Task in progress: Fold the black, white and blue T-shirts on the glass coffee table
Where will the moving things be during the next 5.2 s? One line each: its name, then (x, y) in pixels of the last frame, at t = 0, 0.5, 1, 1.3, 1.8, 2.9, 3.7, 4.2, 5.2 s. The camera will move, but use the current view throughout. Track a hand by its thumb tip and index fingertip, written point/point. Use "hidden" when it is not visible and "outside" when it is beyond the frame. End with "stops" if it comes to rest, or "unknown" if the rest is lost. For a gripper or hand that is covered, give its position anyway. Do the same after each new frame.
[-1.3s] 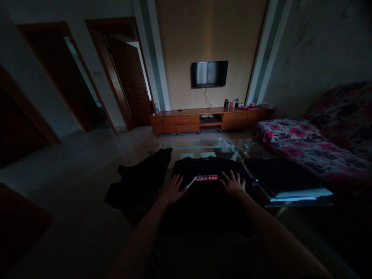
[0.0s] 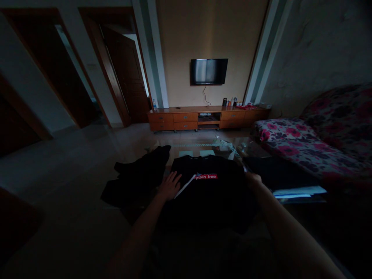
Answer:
black T-shirt with white trim and red print: (205, 194) (206, 194) (205, 194) (203, 193) (202, 193) (202, 192) (202, 193) (203, 192) (199, 175)
left hand: (179, 184)/(181, 175) (179, 184)/(181, 175) (180, 183)/(181, 175) (179, 183)/(181, 175) (179, 183)/(181, 175) (179, 183)/(181, 175) (179, 183)/(181, 175) (185, 184)/(183, 175) (184, 157)/(181, 156)

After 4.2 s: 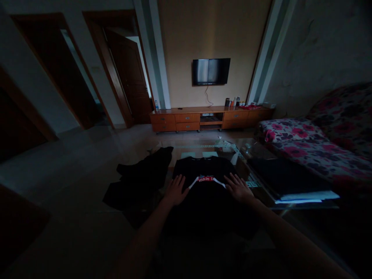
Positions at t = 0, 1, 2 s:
black T-shirt with white trim and red print: (207, 195) (202, 177) (207, 190)
left hand: (188, 187)/(185, 177) (187, 159)/(184, 158) (183, 195)/(181, 184)
right hand: (226, 186)/(225, 177) (217, 158)/(219, 156) (233, 188)/(235, 178)

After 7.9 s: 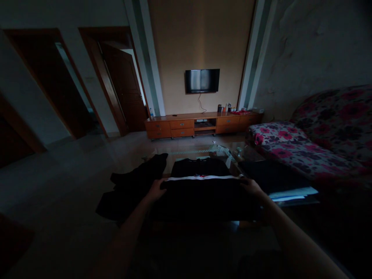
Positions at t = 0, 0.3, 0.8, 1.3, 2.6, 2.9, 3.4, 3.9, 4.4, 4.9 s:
left hand: (167, 191)/(168, 181) (165, 190)/(167, 186) (182, 201)/(181, 190) (182, 198)/(181, 187) (174, 201)/(172, 188) (184, 191)/(182, 184) (182, 189)/(178, 178) (175, 189)/(166, 178) (174, 187)/(169, 178) (173, 180)/(168, 180)
right hand: (242, 185)/(240, 179) (245, 186)/(239, 179) (228, 191)/(229, 183) (226, 189)/(229, 179) (235, 192)/(235, 183) (209, 184)/(214, 177) (214, 183)/(216, 174) (228, 181)/(233, 174) (229, 182)/(233, 174) (229, 177)/(234, 176)

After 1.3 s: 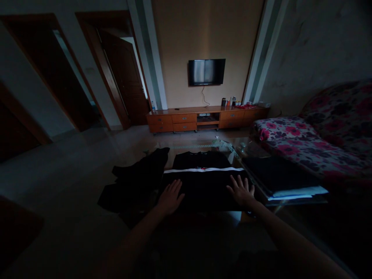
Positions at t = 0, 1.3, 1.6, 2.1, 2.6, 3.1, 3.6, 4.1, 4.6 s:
left hand: (183, 194)/(182, 183) (175, 197)/(172, 184) (185, 187)/(183, 179) (182, 184)/(179, 174) (175, 184)/(166, 173) (175, 182)/(170, 173) (174, 176)/(168, 175) (175, 159)/(172, 157) (177, 156)/(178, 152)
right hand: (228, 186)/(231, 175) (237, 189)/(238, 180) (211, 180)/(216, 173) (216, 180)/(218, 170) (231, 178)/(236, 170) (231, 178)/(236, 170) (231, 173)/(237, 173) (221, 160)/(224, 156) (218, 154)/(218, 151)

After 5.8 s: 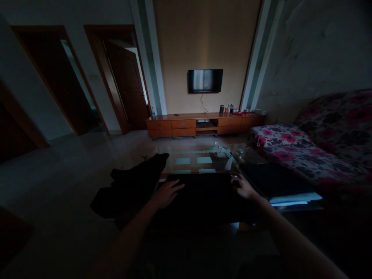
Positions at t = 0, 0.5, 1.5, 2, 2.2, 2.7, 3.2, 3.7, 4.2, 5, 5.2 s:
left hand: (176, 194)/(184, 187) (177, 200)/(185, 195) (168, 199)/(172, 197) (194, 195)/(192, 176) (196, 194)/(193, 179) (196, 189)/(195, 179) (191, 188)/(186, 177) (181, 183)/(177, 174) (181, 184)/(177, 174) (182, 185)/(176, 174) (175, 183)/(170, 175)
right hand: (236, 189)/(231, 186) (237, 192)/(233, 192) (220, 190)/(220, 181) (200, 184)/(200, 174) (199, 187)/(199, 177) (197, 188)/(197, 178) (205, 184)/(207, 175) (214, 181)/(218, 174) (217, 180)/(224, 173) (217, 181)/(222, 174) (227, 181)/(232, 175)

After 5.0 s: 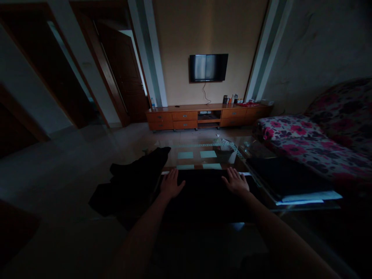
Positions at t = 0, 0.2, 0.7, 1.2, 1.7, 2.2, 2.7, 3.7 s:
left hand: (184, 181)/(179, 170) (177, 180)/(172, 170) (186, 187)/(186, 177) (192, 192)/(191, 179) (168, 190)/(164, 179) (185, 198)/(183, 184) (172, 191)/(164, 182) (169, 186)/(169, 175)
right hand: (223, 178)/(228, 170) (233, 178)/(238, 171) (218, 180)/(222, 171) (212, 188)/(214, 177) (240, 188)/(244, 178) (225, 187)/(227, 177) (242, 186)/(246, 176) (219, 187)/(217, 178)

